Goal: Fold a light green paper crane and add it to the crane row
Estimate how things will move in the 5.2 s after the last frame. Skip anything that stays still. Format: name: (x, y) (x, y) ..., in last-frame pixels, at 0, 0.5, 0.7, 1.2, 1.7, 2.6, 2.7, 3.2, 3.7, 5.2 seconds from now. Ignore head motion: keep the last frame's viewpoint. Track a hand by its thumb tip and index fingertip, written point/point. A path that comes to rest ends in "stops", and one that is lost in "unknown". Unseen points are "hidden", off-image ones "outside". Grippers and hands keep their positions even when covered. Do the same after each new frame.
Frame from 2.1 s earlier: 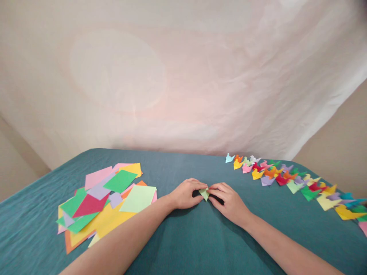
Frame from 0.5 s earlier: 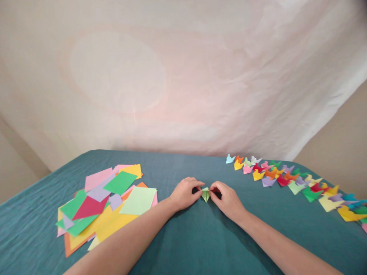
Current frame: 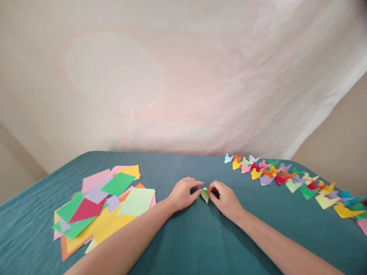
left hand: (202, 191)/(206, 186) (203, 189)/(207, 187) (203, 189)/(204, 189) (204, 191)/(204, 191) (203, 192)/(201, 190) (204, 195)/(204, 192) (203, 193)/(204, 192) (203, 194)/(205, 194) (204, 195)/(206, 194) (202, 191)/(204, 187)

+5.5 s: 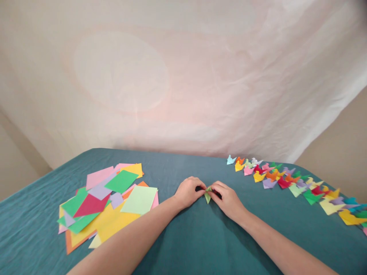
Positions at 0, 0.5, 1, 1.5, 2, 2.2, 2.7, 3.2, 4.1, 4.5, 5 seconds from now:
left hand: (206, 191)/(207, 192) (207, 192)/(209, 192) (205, 191)/(206, 192) (205, 193)/(206, 194) (203, 193)/(209, 192) (202, 193)/(208, 192) (197, 191)/(208, 193) (202, 195)/(207, 193) (203, 197)/(207, 194) (204, 205)/(209, 203) (203, 208)/(211, 203)
right hand: (211, 192)/(208, 194) (213, 192)/(206, 193) (211, 194)/(206, 193) (211, 195)/(208, 196) (210, 201)/(207, 198) (211, 205)/(206, 197) (219, 199)/(204, 196) (217, 199)/(204, 199) (226, 208)/(208, 205) (225, 210)/(209, 206) (231, 211)/(208, 209)

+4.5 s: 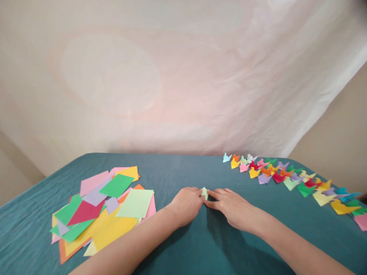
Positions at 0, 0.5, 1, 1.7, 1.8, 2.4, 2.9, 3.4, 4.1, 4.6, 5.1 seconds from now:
left hand: (201, 204)/(206, 202) (199, 208)/(207, 202) (198, 208)/(206, 200) (197, 204)/(206, 197) (197, 204)/(206, 197) (197, 205)/(206, 199) (197, 206)/(206, 202) (196, 207)/(207, 201) (196, 204)/(204, 202) (201, 202)/(208, 193) (201, 203)/(208, 194)
right hand: (221, 208)/(205, 206) (227, 209)/(205, 209) (222, 198)/(208, 195) (216, 199)/(206, 194) (216, 199)/(205, 194) (215, 200)/(202, 193) (215, 200)/(202, 194) (215, 201)/(202, 195) (214, 202)/(200, 194) (214, 202)/(200, 195) (216, 206)/(202, 203)

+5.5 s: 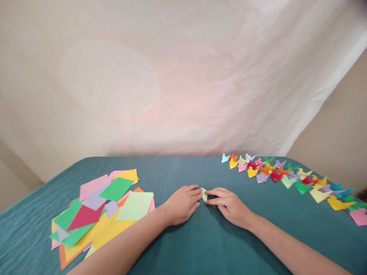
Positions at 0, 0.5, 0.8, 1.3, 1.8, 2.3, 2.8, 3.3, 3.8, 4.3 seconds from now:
right hand: (218, 202)/(205, 204) (219, 200)/(205, 199) (221, 200)/(205, 198) (220, 200)/(204, 195) (218, 198)/(203, 193) (216, 197)/(203, 190) (216, 198)/(202, 189) stops

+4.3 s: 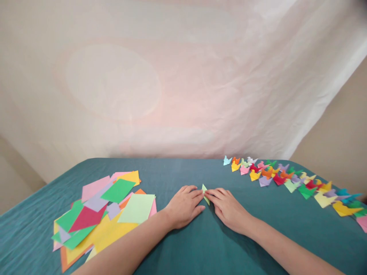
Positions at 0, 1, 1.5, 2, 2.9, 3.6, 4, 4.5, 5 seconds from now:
right hand: (216, 204)/(202, 194) (216, 206)/(202, 196) (220, 206)/(203, 197) (220, 206)/(202, 199) (227, 210)/(205, 206) (228, 210)/(204, 205) (227, 210)/(205, 205) (226, 209)/(204, 205) (223, 208)/(205, 204)

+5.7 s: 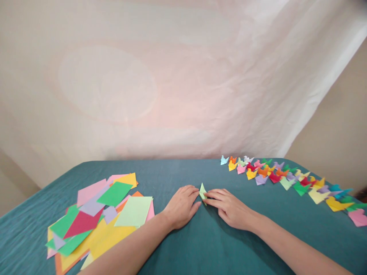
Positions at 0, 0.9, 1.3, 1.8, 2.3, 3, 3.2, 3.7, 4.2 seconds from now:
left hand: (201, 204)/(203, 194) (206, 206)/(209, 194) (208, 211)/(209, 194) (207, 212)/(208, 194) (204, 214)/(209, 197) (205, 219)/(210, 204) stops
right hand: (221, 208)/(203, 202) (220, 206)/(203, 198) (220, 205)/(204, 200) (220, 200)/(205, 194) (217, 202)/(203, 197) (212, 201)/(201, 193) (211, 198)/(201, 192) (207, 194)/(200, 188) (217, 201)/(201, 192)

